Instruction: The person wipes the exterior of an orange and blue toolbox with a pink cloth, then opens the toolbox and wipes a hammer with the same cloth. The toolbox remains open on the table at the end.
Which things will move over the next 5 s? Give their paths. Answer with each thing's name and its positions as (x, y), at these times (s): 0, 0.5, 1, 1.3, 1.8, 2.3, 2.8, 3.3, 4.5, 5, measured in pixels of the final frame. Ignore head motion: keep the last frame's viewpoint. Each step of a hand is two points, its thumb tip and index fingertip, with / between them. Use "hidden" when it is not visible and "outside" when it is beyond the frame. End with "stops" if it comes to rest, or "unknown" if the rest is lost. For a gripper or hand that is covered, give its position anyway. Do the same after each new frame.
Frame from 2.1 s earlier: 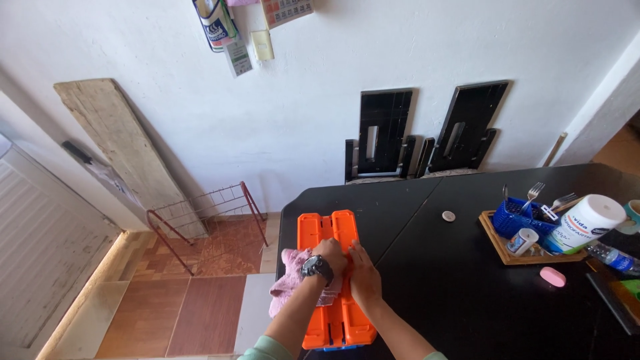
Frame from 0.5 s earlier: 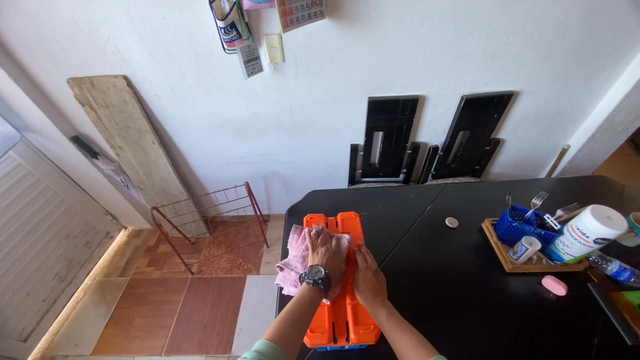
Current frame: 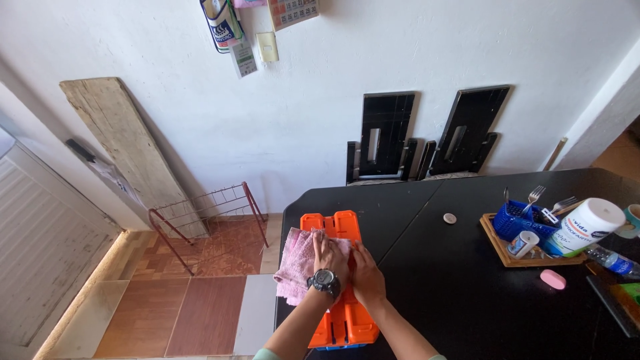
pink cloth: (301, 264) (297, 267) (298, 260) (307, 263) (312, 286) (269, 296) (289, 334) (289, 316) (282, 276) (297, 297)
left hand: (347, 257)/(333, 242) (319, 274)/(329, 266) (298, 266)/(312, 252) (321, 284)/(329, 273) (317, 319)/(327, 302) (242, 302)/(249, 271) (294, 281)/(294, 288) (307, 268)/(302, 279) (317, 271)/(313, 277) (319, 255)/(320, 260)
right hand: (353, 266)/(350, 247) (354, 264)/(350, 245) (354, 267)/(352, 247) (351, 269)/(355, 251) (353, 276)/(360, 259) (356, 287)/(344, 263) (331, 283)/(332, 271) (328, 285)/(327, 278) (330, 288)/(326, 282) (326, 282)/(325, 279)

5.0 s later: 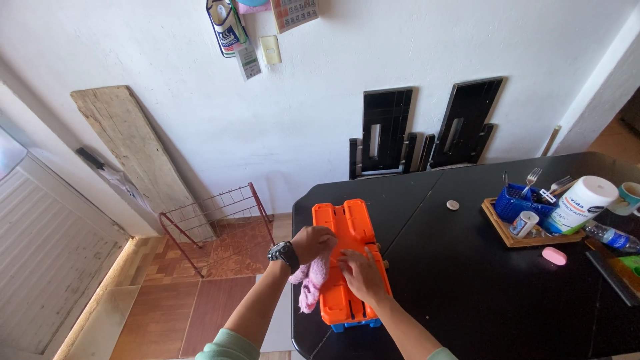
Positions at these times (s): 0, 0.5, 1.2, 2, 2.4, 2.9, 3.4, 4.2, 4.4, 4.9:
pink cloth: (312, 278) (325, 252) (318, 268) (302, 264) (315, 282) (297, 288) (283, 270) (305, 275) (305, 276) (312, 280)
left hand: (332, 238)/(332, 244) (319, 214)/(309, 210) (323, 216)/(320, 218) (294, 228)/(293, 225) (322, 274)/(315, 245) (285, 238)/(283, 241) (321, 250)/(321, 249) (323, 251)/(329, 255) (332, 251)/(329, 255) (328, 261)/(330, 264)
right hand: (339, 264)/(338, 262) (328, 236)/(333, 230) (324, 238)/(330, 230) (339, 247)/(338, 241) (322, 247)/(320, 244) (325, 242)/(330, 234) (338, 258)/(338, 252) (339, 265)/(337, 259) (339, 270)/(337, 262) (338, 273)/(337, 265)

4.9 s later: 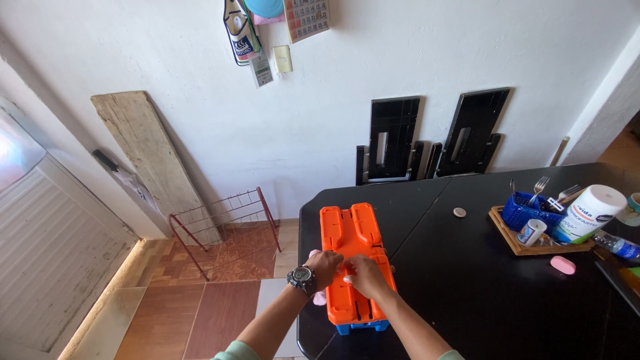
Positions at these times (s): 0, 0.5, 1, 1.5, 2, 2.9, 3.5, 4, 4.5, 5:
pink cloth: (318, 285) (301, 289) (302, 293) (313, 309) (322, 332) (320, 313) (315, 307) (316, 311) (320, 299) (321, 283)
left hand: (334, 266)/(335, 269) (339, 266)/(338, 265) (338, 277)/(338, 265) (332, 280)/(331, 275) (343, 292)/(340, 297) (348, 272)/(341, 271) (320, 260)/(304, 260) (313, 275)/(317, 285) (329, 273)/(329, 266) (340, 254)/(330, 250)
right hand: (344, 278)/(343, 270) (346, 283)/(342, 265) (344, 286)/(346, 258) (343, 288)/(345, 260) (345, 285)/(347, 265) (366, 291)/(349, 263) (320, 282)/(318, 277) (350, 257)/(348, 253) (368, 256)/(373, 242) (368, 255)/(372, 246)

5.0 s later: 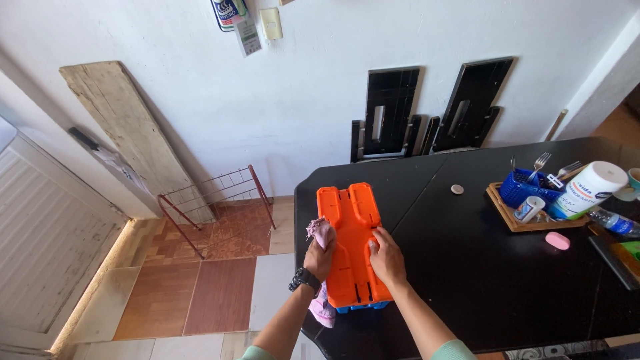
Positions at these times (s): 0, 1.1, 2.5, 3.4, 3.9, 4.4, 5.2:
pink cloth: (321, 270) (375, 303) (373, 329) (417, 292) (418, 308) (395, 280) (397, 281)
left hand: (340, 240)/(329, 236) (356, 264)/(339, 250) (369, 272)/(367, 270) (406, 260)/(390, 249) (381, 268)/(383, 253) (355, 262)/(352, 249) (367, 259)/(364, 257)
right hand: (370, 241)/(374, 231) (380, 246)/(371, 232) (381, 252)/(373, 238) (413, 258)/(400, 253) (394, 273)/(402, 275) (381, 261)/(382, 254) (374, 265)/(377, 259)

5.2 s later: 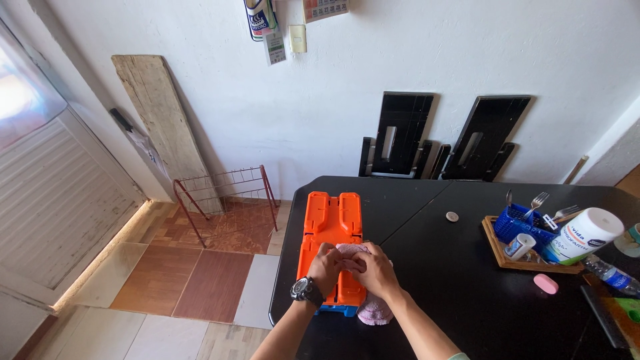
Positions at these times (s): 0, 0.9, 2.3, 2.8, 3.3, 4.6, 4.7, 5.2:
pink cloth: (366, 285) (365, 288) (377, 313) (372, 325) (365, 328) (374, 263) (374, 260) (371, 250)
left hand: (343, 260)/(341, 258) (338, 263)/(345, 263) (342, 268)/(351, 262) (343, 277)/(349, 272) (343, 279)/(350, 267) (359, 225)/(359, 208) (361, 219)/(358, 205) (362, 209)/(356, 195)
right hand: (346, 265)/(351, 261) (351, 268)/(357, 269) (371, 278)/(368, 258) (367, 304)/(355, 291) (359, 281)/(362, 263) (368, 218)/(364, 215) (366, 212)/(364, 207) (363, 200)/(362, 196)

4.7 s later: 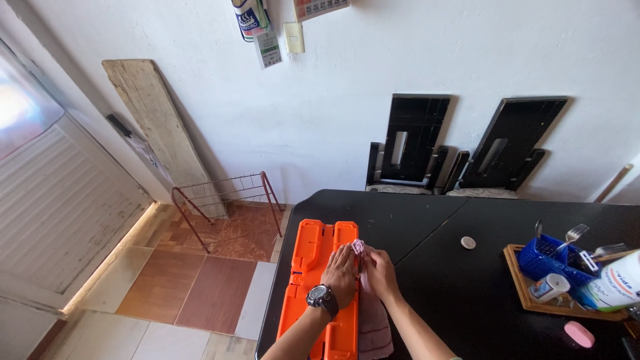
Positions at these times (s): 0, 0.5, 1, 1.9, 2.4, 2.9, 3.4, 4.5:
pink cloth: (372, 312) (370, 295) (371, 310) outside outside outside (406, 331) (431, 304)
left hand: (357, 267)/(355, 247) (359, 252)/(354, 233) (357, 270)/(351, 248) (362, 356)/(358, 326) (375, 354)/(382, 341) (406, 336)/(382, 289) (416, 297)/(404, 295) (418, 319)/(418, 308)
right hand: (365, 254)/(363, 245) (363, 235)/(362, 228) (360, 256)/(357, 254) outside/(364, 359) outside/(391, 337) (424, 359)/(412, 314) (418, 334)/(436, 283) (465, 315)/(456, 311)

